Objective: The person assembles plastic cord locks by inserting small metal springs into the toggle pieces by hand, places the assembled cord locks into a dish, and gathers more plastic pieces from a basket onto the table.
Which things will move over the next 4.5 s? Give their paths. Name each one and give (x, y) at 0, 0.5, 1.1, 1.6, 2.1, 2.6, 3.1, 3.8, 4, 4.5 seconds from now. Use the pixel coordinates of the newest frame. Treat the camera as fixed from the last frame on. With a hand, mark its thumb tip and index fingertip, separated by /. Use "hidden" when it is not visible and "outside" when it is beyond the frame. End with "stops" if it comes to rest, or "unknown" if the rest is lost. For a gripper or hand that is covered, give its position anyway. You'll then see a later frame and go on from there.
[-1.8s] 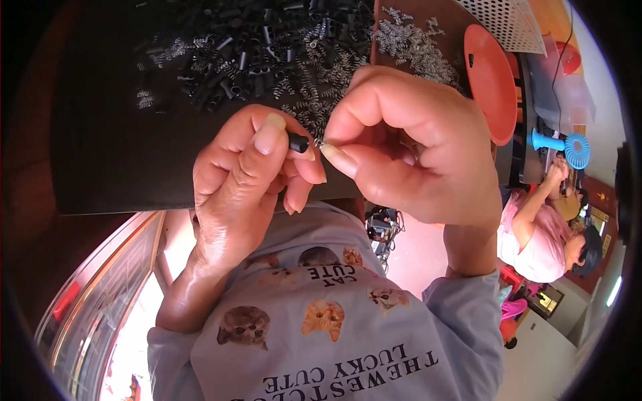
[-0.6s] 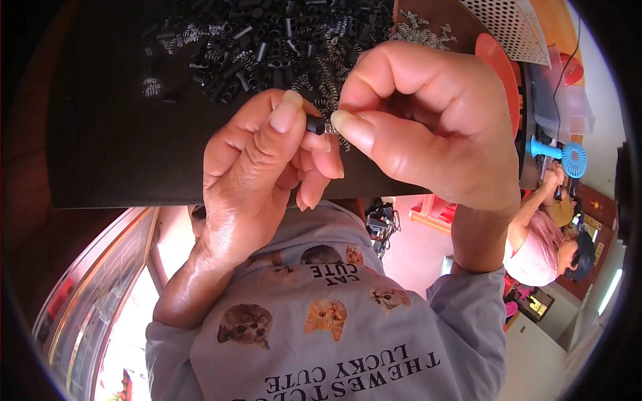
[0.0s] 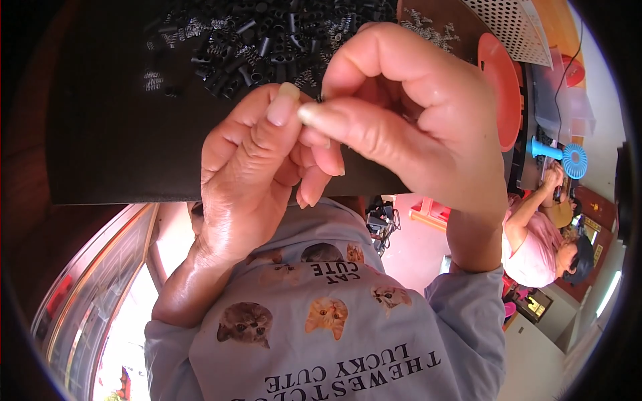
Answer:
black cord lock barrel: (288, 113) (256, 111) (253, 113) (245, 111) (264, 89) (255, 92) (289, 103) (328, 105) (333, 108) (336, 121)
small metal spring: (282, 119) (243, 119) (247, 117) (249, 118) (268, 117) hidden hidden hidden hidden hidden
black cord lock plunger: hidden hidden hidden hidden hidden hidden (339, 123) (344, 123) (345, 128) (343, 139)
left hand: (267, 92)/(320, 121) (194, 102)/(253, 136) (198, 96)/(256, 134) (198, 97)/(258, 133) (218, 91)/(270, 131) (229, 92)/(281, 126) (253, 96)/(304, 116) (293, 112)/(324, 112) (300, 115)/(330, 119) (303, 121)/(335, 124)
right hand: (322, 109)/(338, 109) (352, 89)/(349, 82) (327, 77)/(344, 70) (331, 81)/(337, 72) (339, 93)/(342, 79) (345, 113)/(350, 98) (359, 126)/(358, 114) (356, 135)/(360, 116) (356, 146)/(363, 133) (357, 160)/(357, 151)

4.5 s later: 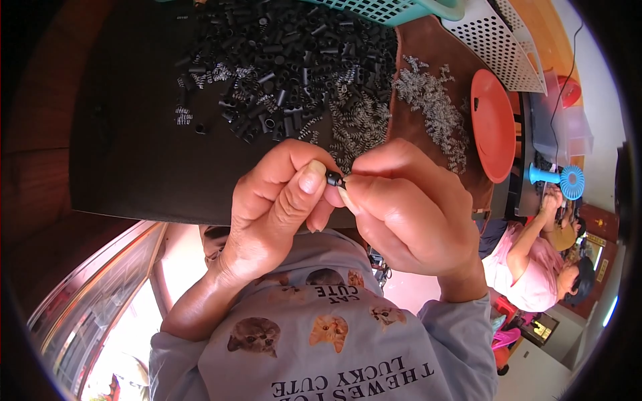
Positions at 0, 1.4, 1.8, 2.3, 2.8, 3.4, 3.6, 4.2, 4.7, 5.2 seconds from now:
black cord lock barrel: (333, 178) (332, 210) (330, 225) (336, 231) (496, 121) (498, 134) stops
black cord lock plunger: (342, 183) (333, 221) (329, 235) hidden hidden hidden hidden hidden hidden hidden
left hand: (311, 169)/(336, 170) (312, 176)/(322, 191) (321, 191)/(312, 218) (330, 204)/(315, 232) (308, 176)/(318, 214) (167, 155)/(243, 210) (162, 187)/(266, 226) (295, 240)/(298, 247) (325, 232)/(311, 244) (322, 232)/(312, 242)
right hand: (353, 200)/(352, 194) (327, 228)/(323, 165) (321, 229)/(330, 196) (324, 228)/(343, 210) (488, 126)/(495, 126) (377, 148)/(369, 133) (347, 148)/(328, 135) (337, 130)/(318, 112) (328, 137)/(312, 118) (338, 118)/(328, 102)

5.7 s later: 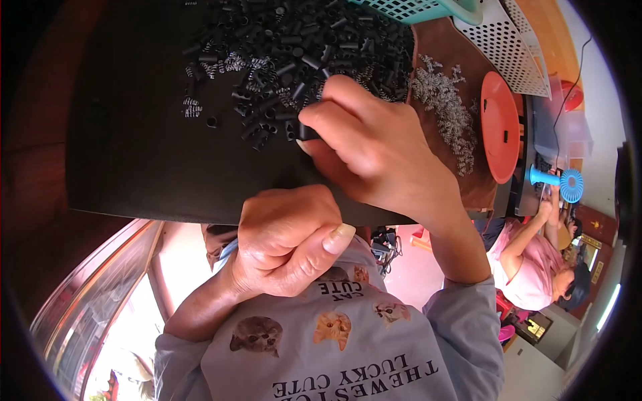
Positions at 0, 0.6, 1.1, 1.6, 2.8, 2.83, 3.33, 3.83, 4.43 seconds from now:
black cord lock barrel: (305, 131) (350, 190) (325, 181) (317, 178) (317, 177) stops
left hand: (348, 226)/(335, 239) (357, 208)/(358, 170) (327, 190)/(334, 171) (315, 189)/(326, 164) (315, 189)/(326, 164) (315, 189)/(326, 164) (321, 184)/(332, 166) (319, 184)/(330, 162) (315, 185)/(323, 157)
right hand: (324, 146)/(310, 120) (362, 195)/(358, 177) (402, 160)/(397, 152) (385, 153)/(376, 141) (372, 150)/(366, 141) (372, 151)/(366, 142) (371, 150)/(367, 139) (374, 150)/(367, 139) (369, 153)/(365, 145)

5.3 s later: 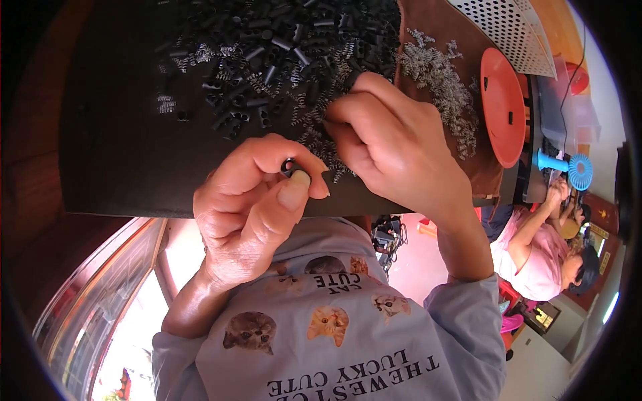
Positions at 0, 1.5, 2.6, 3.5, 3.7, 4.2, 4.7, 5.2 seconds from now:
black cord lock barrel: (290, 167) (300, 168) (328, 189) (333, 187) (331, 181) hidden hidden hidden
left hand: (298, 185)/(309, 158) (310, 186)/(321, 164) (334, 205)/(341, 179) (337, 202)/(337, 185) (334, 199)/(331, 186) stops
right hand: (346, 127)/(346, 120) (358, 181)/(353, 174) (331, 159)/(311, 141) (336, 195)/(376, 184) (331, 192)/(364, 186) (335, 183)/(359, 182) (332, 182)/(357, 183) (330, 184)/(356, 180)

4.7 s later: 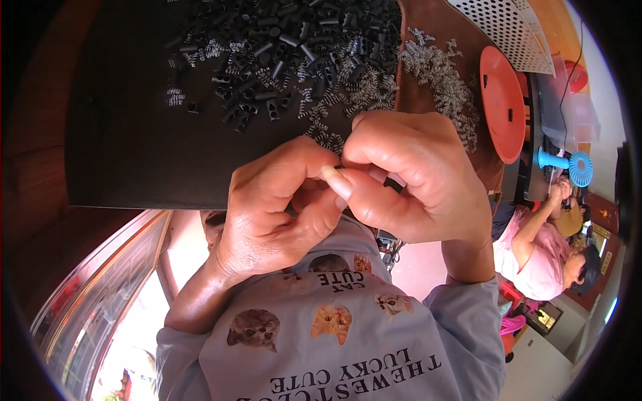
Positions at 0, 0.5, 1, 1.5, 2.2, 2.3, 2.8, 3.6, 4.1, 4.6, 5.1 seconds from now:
black cord lock barrel: hidden hidden hidden hidden hidden hidden hidden (332, 173) (341, 182) stops
small metal spring: hidden hidden hidden hidden hidden hidden hidden (334, 171) (345, 179) stops
right hand: (339, 172)/(364, 173) (338, 174)/(363, 170) (342, 172)/(367, 175) (338, 169)/(373, 174) (349, 163)/(369, 169) (347, 166)/(375, 171) (339, 173)/(363, 169) (381, 107)/(378, 89) (357, 87)/(346, 65) (360, 57)/(358, 46) (366, 53)/(360, 37)

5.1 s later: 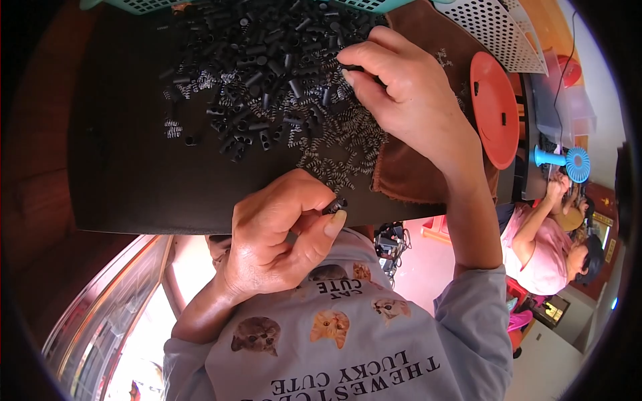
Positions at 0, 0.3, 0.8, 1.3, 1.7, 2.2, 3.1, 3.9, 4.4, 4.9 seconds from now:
black cord lock barrel: (335, 205) (334, 205) (333, 205) (330, 205) (330, 205) (332, 200) (331, 193) (328, 193) stops
small metal spring: (340, 203) (340, 202) (339, 202) (334, 203) (335, 202) (336, 197) (335, 190) (331, 191) stops
right hand: (354, 74)/(348, 59) (337, 84)/(334, 72) (335, 74)/(335, 64) (324, 180)/(301, 166) (332, 181)/(323, 174) (337, 163)/(331, 160) (330, 169)/(329, 160) (345, 169)/(351, 159) (357, 180)/(356, 174) (359, 185)/(356, 174)

